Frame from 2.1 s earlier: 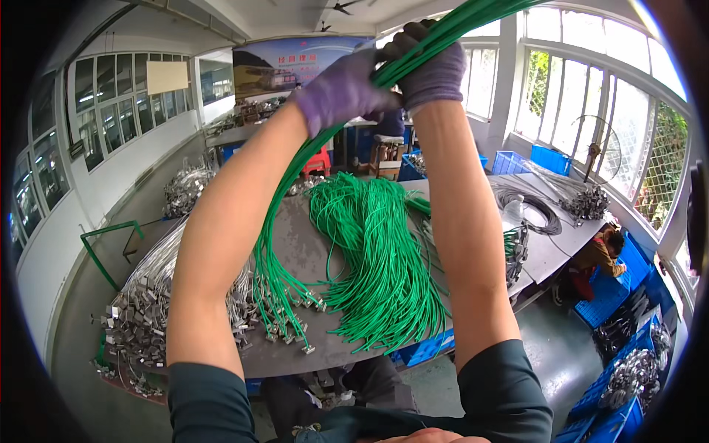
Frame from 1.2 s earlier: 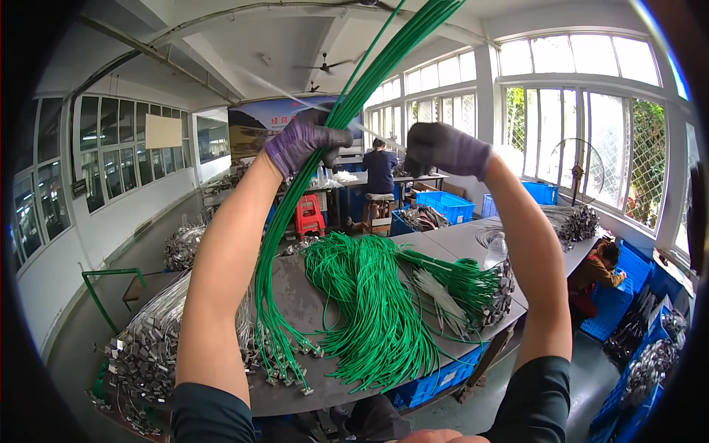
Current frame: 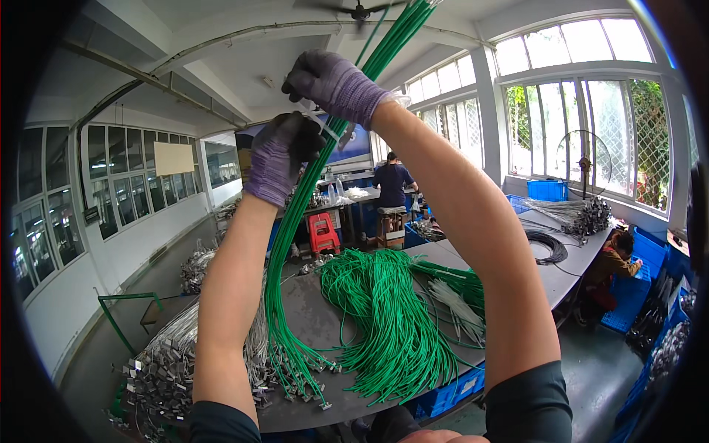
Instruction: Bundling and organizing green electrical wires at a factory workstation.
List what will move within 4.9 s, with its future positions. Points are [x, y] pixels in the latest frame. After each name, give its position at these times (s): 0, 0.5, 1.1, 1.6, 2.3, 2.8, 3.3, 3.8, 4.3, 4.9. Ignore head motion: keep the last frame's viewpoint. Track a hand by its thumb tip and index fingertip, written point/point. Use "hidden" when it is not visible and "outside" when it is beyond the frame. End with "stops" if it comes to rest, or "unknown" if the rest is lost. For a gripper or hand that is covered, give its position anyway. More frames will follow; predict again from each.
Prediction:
bundle of green wires with metal ends: [299, 202] [292, 206] [291, 207] [291, 203] [290, 217] [287, 219] [284, 221] [280, 222] stops
white tie strip: [326, 128] [260, 91] [263, 122] [262, 135] [317, 127] [310, 133] [306, 129] [308, 134] [298, 129] [313, 135]
left hand: [301, 114]/[311, 122] [307, 115]/[304, 123] [296, 124]/[298, 126] [296, 132]/[291, 123] [301, 115]/[291, 112] [305, 126]/[303, 126] [301, 127]/[301, 132] [295, 126]/[293, 129] [283, 122]/[286, 129] [289, 134]/[288, 140]
right hand: [290, 80]/[295, 83] [275, 108]/[271, 91] [308, 132]/[305, 117] [306, 133]/[302, 119] [314, 110]/[312, 106] [321, 126]/[324, 130] [315, 125]/[328, 132] [304, 122]/[310, 126] [309, 55]/[316, 46] [318, 122]/[322, 127]

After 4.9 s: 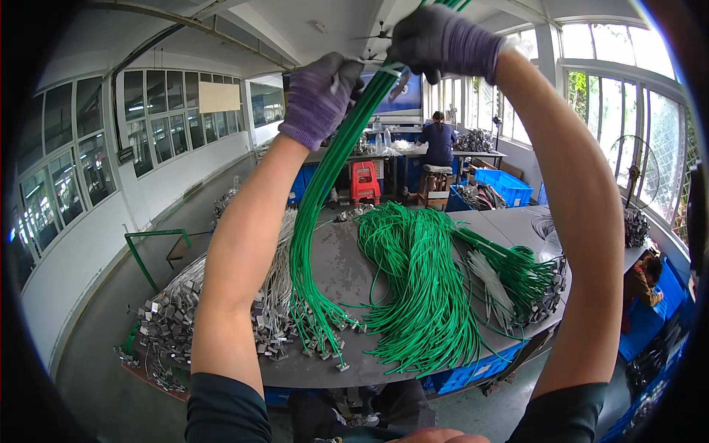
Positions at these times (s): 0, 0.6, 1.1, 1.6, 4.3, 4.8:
bundle of green wires with metal ends: [329, 168] [320, 165] [321, 174] [308, 197] [322, 226] [355, 217]
white tie strip: [385, 69] [369, 68] [378, 71] [400, 60] hidden hidden
left hand: [355, 64]/[352, 72] [303, 24]/[342, 29] [365, 37]/[370, 60] [392, 82]/[384, 66] [320, 303]/[319, 302] [332, 280]/[331, 291]
right hand: [395, 53]/[398, 60] [411, 69]/[409, 61] [394, 88]/[383, 69] [388, 69]/[370, 55] unknown

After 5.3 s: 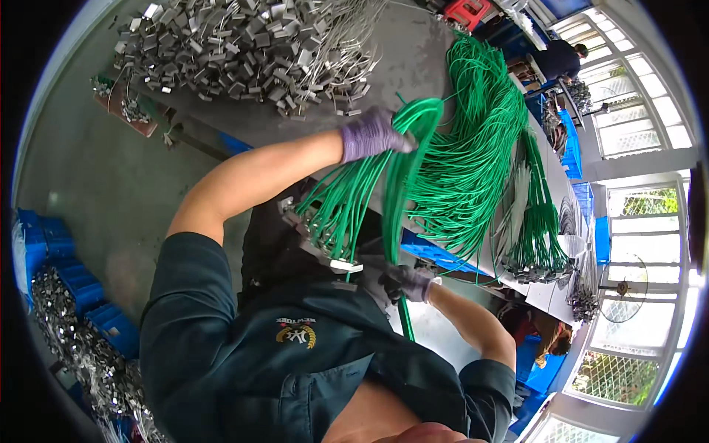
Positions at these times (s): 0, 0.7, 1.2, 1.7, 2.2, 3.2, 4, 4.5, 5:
bundle of green wires with metal ends: [412, 138] [404, 141] [391, 143] [448, 188] [590, 245] [551, 228] [546, 218] [556, 232] [556, 232]
white tie strip: hidden hidden [418, 83] [465, 93] hidden hidden hidden hidden hidden
left hand: [408, 148]/[405, 142] [409, 176]/[400, 174] [403, 175]/[409, 165] [453, 209]/[455, 200] [468, 221]/[477, 200] [372, 192]/[378, 168] [373, 190]/[378, 168] stops
right hand: [388, 272]/[390, 279] [425, 93]/[423, 92] [432, 114]/[444, 104] [425, 232]/[442, 197] [581, 248]/[587, 245] [552, 237]/[567, 228] [551, 219]/[565, 212] [502, 262]/[511, 263] [480, 259]/[485, 261]

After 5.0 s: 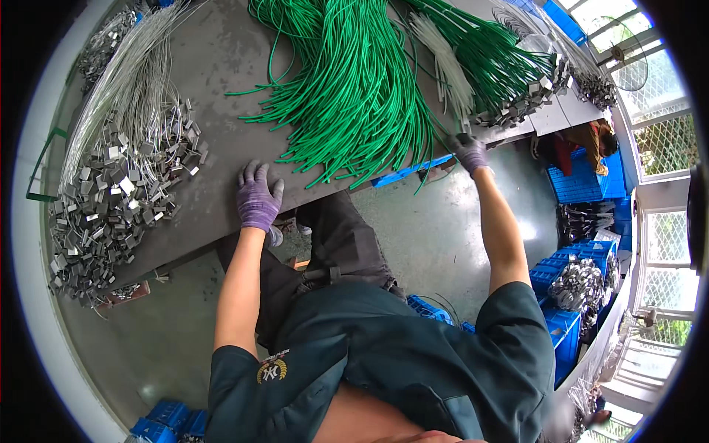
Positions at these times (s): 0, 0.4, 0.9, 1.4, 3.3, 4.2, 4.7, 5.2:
small bunch of green wire sleeves: hidden [416, 115] [420, 113] [419, 122] hidden [197, 71] [200, 80] [244, 81]
right hand: [451, 139]/[458, 135] [417, 147]/[427, 144] [425, 141]/[432, 142] [422, 145]/[420, 153] outside [278, 81]/[270, 91] [317, 45]/[311, 53] outside

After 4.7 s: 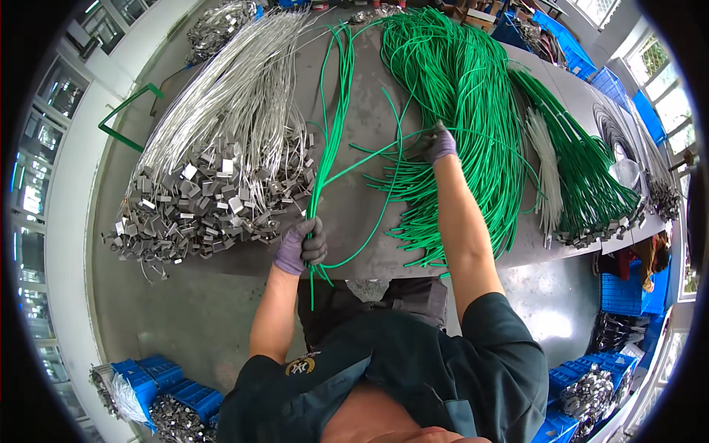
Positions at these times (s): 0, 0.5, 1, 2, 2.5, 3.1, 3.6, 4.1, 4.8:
small bunch of green wire sleeves: [333, 138] [375, 153] [360, 143] [362, 141] [354, 155] [348, 156] [361, 156] [365, 158] [372, 165]
left hand: [310, 221]/[317, 233] [364, 242]/[361, 250] [348, 177]/[354, 188] [361, 185]/[370, 180] [361, 209]/[369, 214] [353, 193]/[363, 202] [366, 195]/[374, 200] [359, 210]/[366, 207] [363, 236]/[361, 236]
right hand: [437, 120]/[430, 126] [646, 124]/[646, 124] [385, 188]/[376, 174] [445, 92]/[438, 94] [401, 19]/[396, 23] [388, 170]/[388, 170] [359, 215]/[356, 210] [360, 215]/[358, 213] [367, 205]/[368, 205]

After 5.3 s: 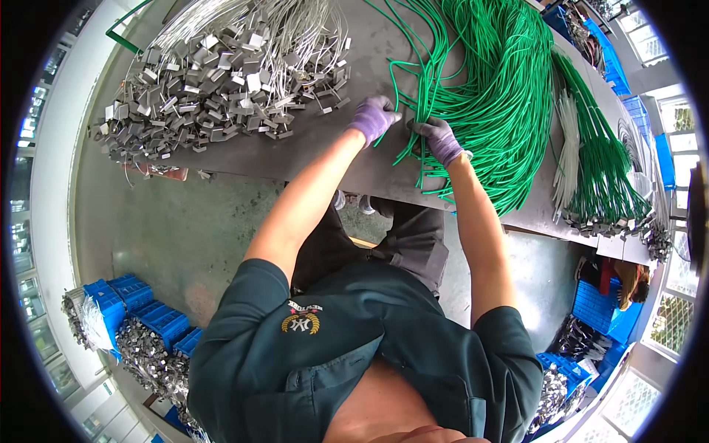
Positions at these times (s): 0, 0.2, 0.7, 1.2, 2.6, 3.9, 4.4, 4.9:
small bunch of green wire sleeves: [430, 78] [439, 78] [438, 79] [433, 76] [439, 72] [446, 60] [436, 56] [424, 43]
few silver wires with metal ends: hidden hidden hidden hidden [297, 49] [307, 84] [322, 86] [318, 64]
left hand: [400, 117]/[390, 113] [415, 111]/[408, 107] [413, 111]/[408, 114] [415, 116]/[408, 119] [308, 70]/[289, 67] [307, 117]/[305, 119] [341, 117]/[341, 119] [322, 103]/[321, 103]
right hand: [415, 125]/[411, 125] [427, 122]/[420, 119] [433, 122]/[425, 121] [408, 131]/[409, 130] [414, 122]/[414, 125] [417, 123]/[412, 120] [424, 117]/[421, 117] [419, 109]/[420, 108]

